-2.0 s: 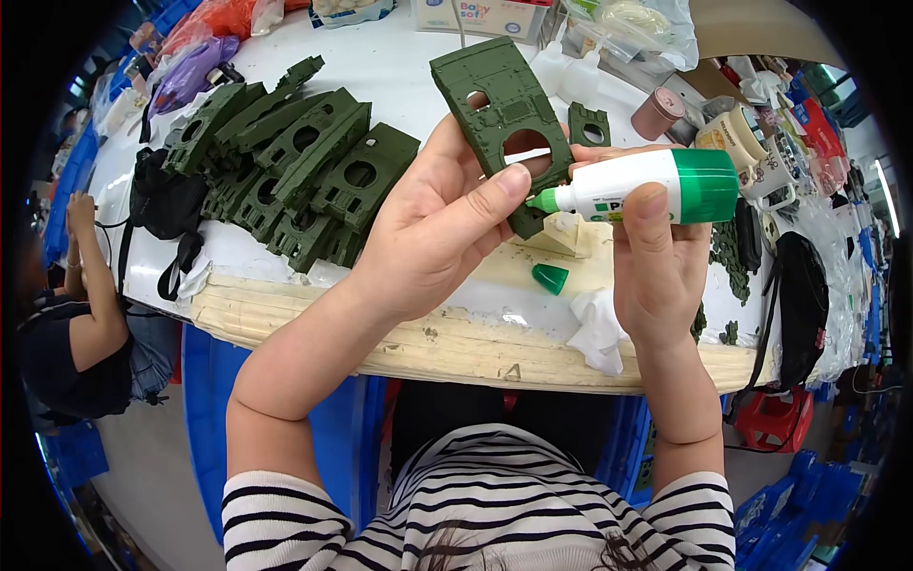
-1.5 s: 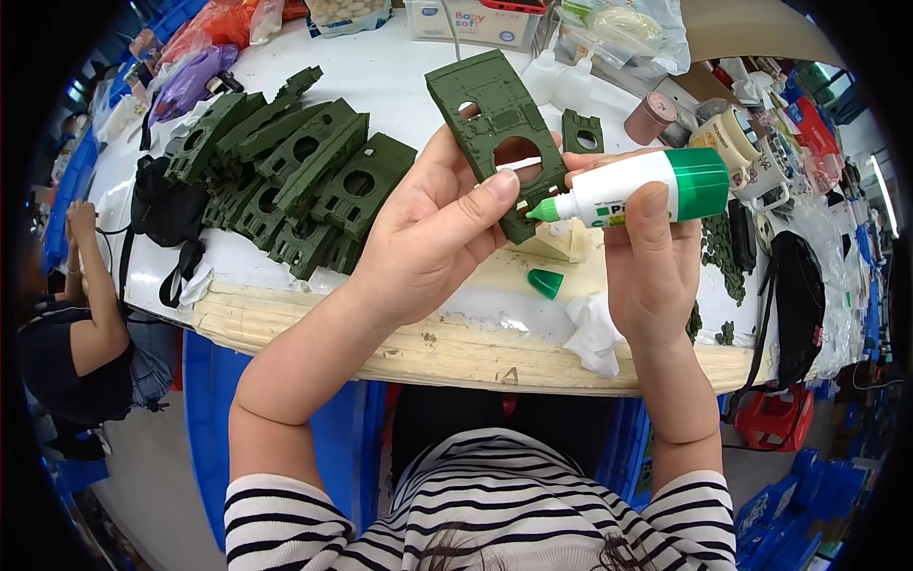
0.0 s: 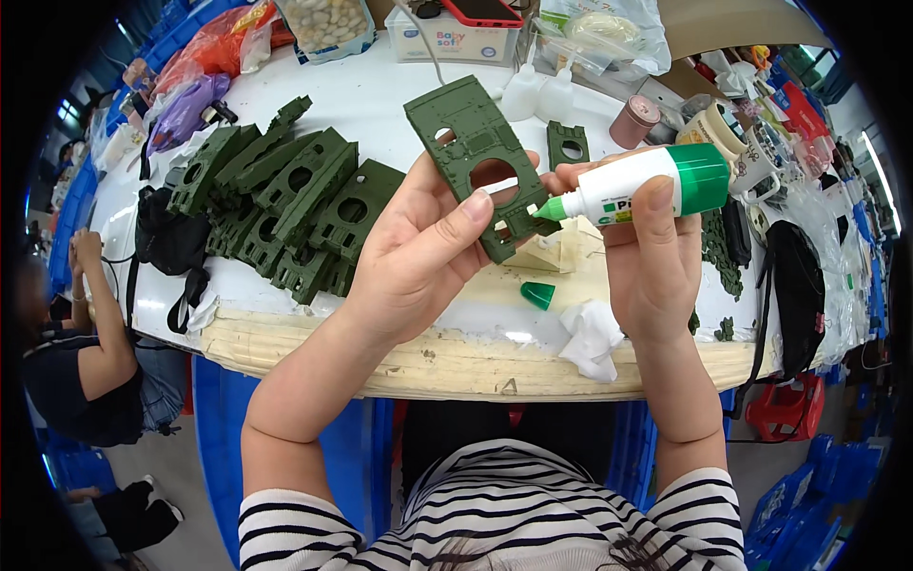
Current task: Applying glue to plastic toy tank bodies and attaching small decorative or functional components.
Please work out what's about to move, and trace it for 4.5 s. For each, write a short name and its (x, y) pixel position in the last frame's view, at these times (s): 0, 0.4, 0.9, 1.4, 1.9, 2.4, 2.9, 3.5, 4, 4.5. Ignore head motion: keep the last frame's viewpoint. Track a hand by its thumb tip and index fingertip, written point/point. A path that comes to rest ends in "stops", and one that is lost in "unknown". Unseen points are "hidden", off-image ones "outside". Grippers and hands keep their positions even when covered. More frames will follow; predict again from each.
white and green glue bottle: (645, 186) (650, 175) (648, 173) (648, 174) (651, 175) (650, 177) (698, 160) (745, 159) (748, 153) (753, 152)
green toy tank body: (479, 164) (489, 162) (490, 162) (488, 162) (486, 162) (477, 157) (469, 154) (467, 160) (473, 139) (474, 138)
green toy tank body: (287, 116) (287, 116) (287, 116) (287, 116) (287, 116) (287, 116) (287, 116) (287, 116) (287, 116) (323, 113)
right hand: (648, 186)/(603, 161) (641, 184)/(616, 166) (642, 175)/(607, 164) (643, 174)/(608, 163) (647, 174)/(610, 168) (639, 177)/(606, 166) (733, 152)/(671, 129) (783, 165)/(737, 125) (780, 146)/(733, 124) (790, 153)/(739, 122)

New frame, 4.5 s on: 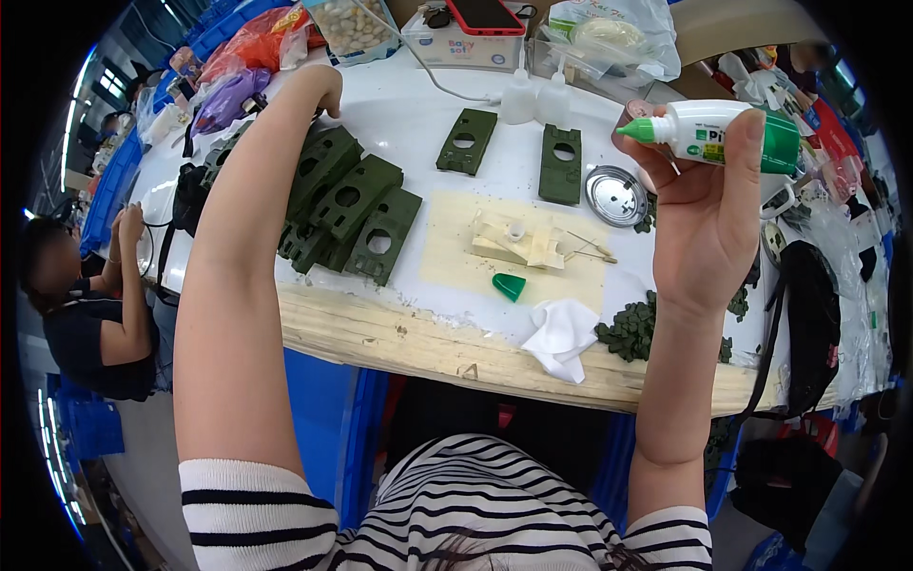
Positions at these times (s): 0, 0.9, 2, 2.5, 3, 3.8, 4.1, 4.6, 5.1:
white and green glue bottle: (713, 134) hidden (607, 182) (603, 184) (601, 186) (610, 183) (608, 183) (662, 171) (573, 203)
green toy tank body: (360, 117) (496, 143) (514, 258) (515, 261) (515, 260) (512, 258) (505, 243) (493, 218) (481, 178)
left hand: (335, 116)/(317, 101) (461, 141)/(487, 114) (499, 248)/(528, 212) (499, 251)/(528, 214) (500, 247)/(527, 213) (492, 245)/(526, 206) unknown

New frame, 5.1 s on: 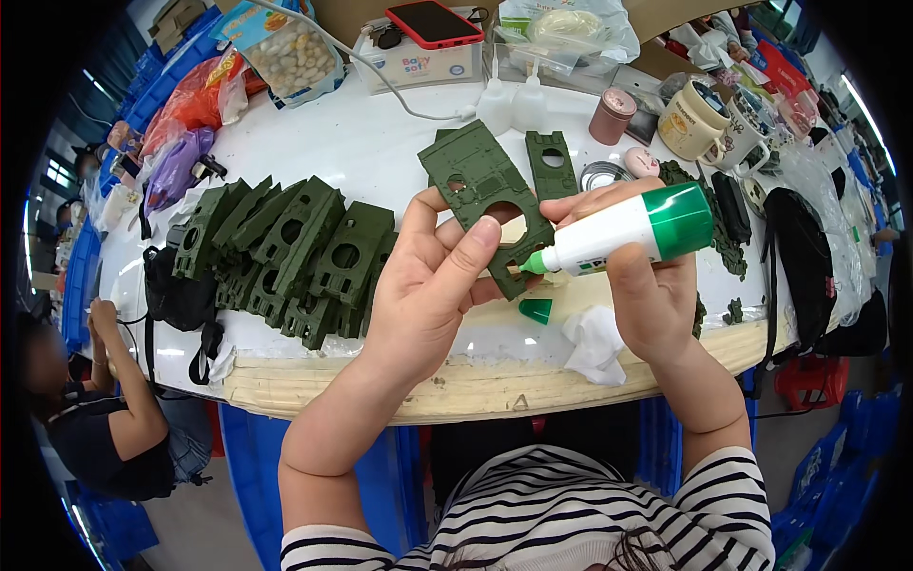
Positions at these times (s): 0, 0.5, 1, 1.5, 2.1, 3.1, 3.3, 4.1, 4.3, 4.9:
white and green glue bottle: (628, 233) (615, 239) (613, 237) (613, 237) (616, 238) (646, 204) (640, 206) stops
right hand: (636, 256)/(581, 219) (585, 273)/(571, 216) (585, 272)/(569, 220) (587, 268)/(570, 218) (586, 268)/(571, 216) (649, 224)/(600, 183) (638, 225)/(598, 179) (643, 217)/(597, 185) stops

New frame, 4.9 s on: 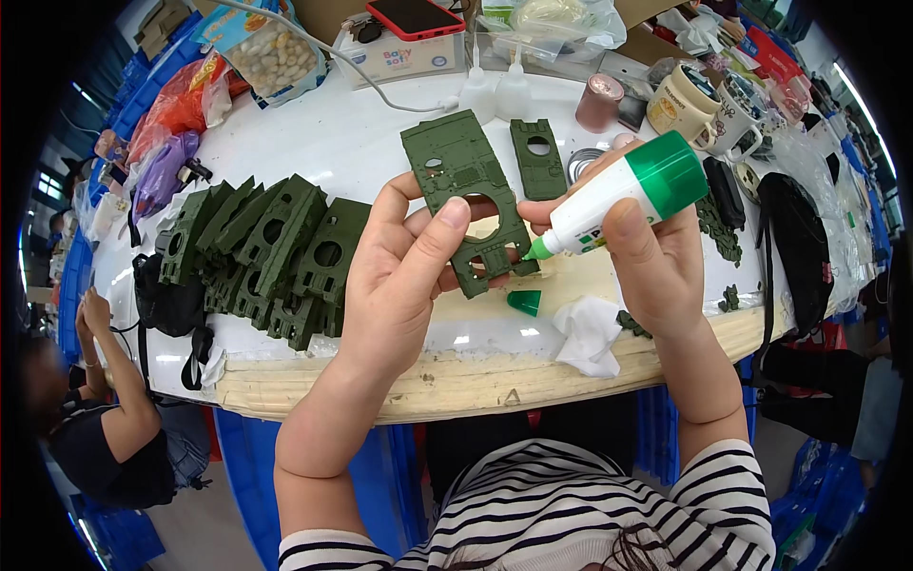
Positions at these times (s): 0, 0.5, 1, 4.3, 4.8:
white and green glue bottle: (625, 193) (648, 157) (658, 148) (662, 143) (661, 151)
green toy tank body: (468, 201) (358, 180) (389, 157) (398, 167) (398, 167)
left hand: (448, 201)/(458, 174) (353, 196)/(338, 166) (366, 155)/(365, 150) unknown
right hand: (629, 207)/(580, 177) (657, 151)/(607, 149) (665, 139)/(618, 130) (667, 125)/(615, 120) (673, 145)/(627, 125)

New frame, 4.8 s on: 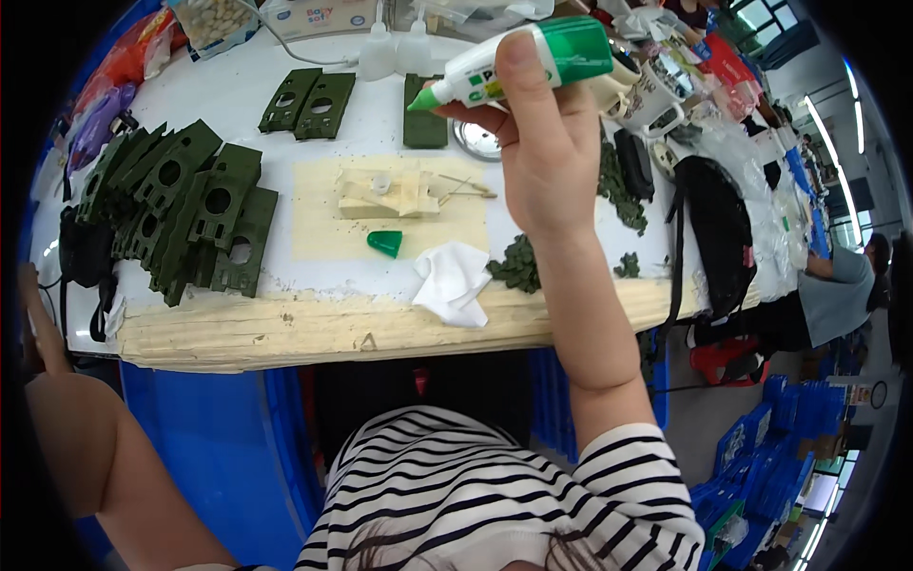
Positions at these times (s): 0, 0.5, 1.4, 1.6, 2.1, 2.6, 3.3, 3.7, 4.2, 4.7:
white and green glue bottle: (514, 64) (526, 59) (220, 85) (246, 66) (317, 32) (342, 140) (519, 280) (549, 275) (563, 291) (606, 309)
pile of green toy tank bodies: (178, 203) (178, 203) (180, 196) (177, 195) (173, 175) (175, 146) (139, 151) (139, 151) (139, 151) (159, 137)
right hand: (521, 52)/(482, 45) (540, 37)/(503, 35) (186, 87)/(222, 91) (215, 60)/(261, 67) (296, 13)/(316, 40) (329, 118)/(308, 155) (533, 318)/(477, 269) (564, 309)/(509, 269) (579, 330)/(521, 286) (626, 347)/(563, 301)

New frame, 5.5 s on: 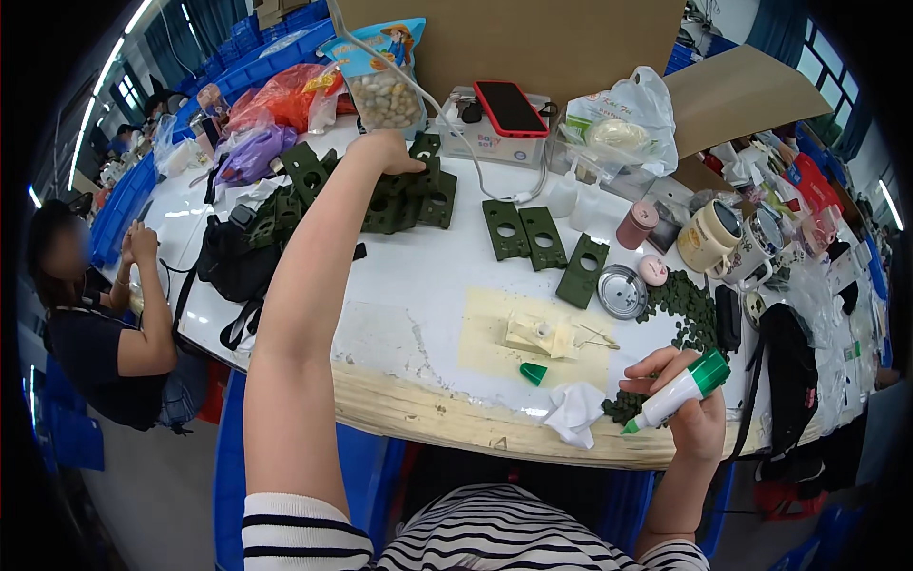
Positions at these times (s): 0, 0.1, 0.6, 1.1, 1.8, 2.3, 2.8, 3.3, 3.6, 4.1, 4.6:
white and green glue bottle: (682, 390) (675, 396) (857, 383) (686, 305) (614, 307) (605, 311) (604, 311) (613, 308) (612, 309) (610, 310) (625, 321)
green toy tank body: (404, 174) (400, 177) (407, 219) (547, 314) (534, 372) (531, 372) (531, 371) (528, 368) (528, 368) (525, 334) (521, 299)
left hand: (418, 166)/(391, 153) (417, 174)/(389, 160) (370, 214)/(403, 180) (539, 324)/(568, 282) (538, 382)/(561, 350) (540, 382)/(562, 337) stops
right hand: (692, 407)/(655, 381) (687, 416)/(647, 386) (873, 435)/(859, 361) (687, 333)/(663, 276) (611, 315)/(591, 298) (598, 320)/(589, 282) (598, 322)/(582, 295) (611, 314)/(602, 264) (607, 316)/(607, 255) (605, 318)/(605, 257) (643, 337)/(597, 310)

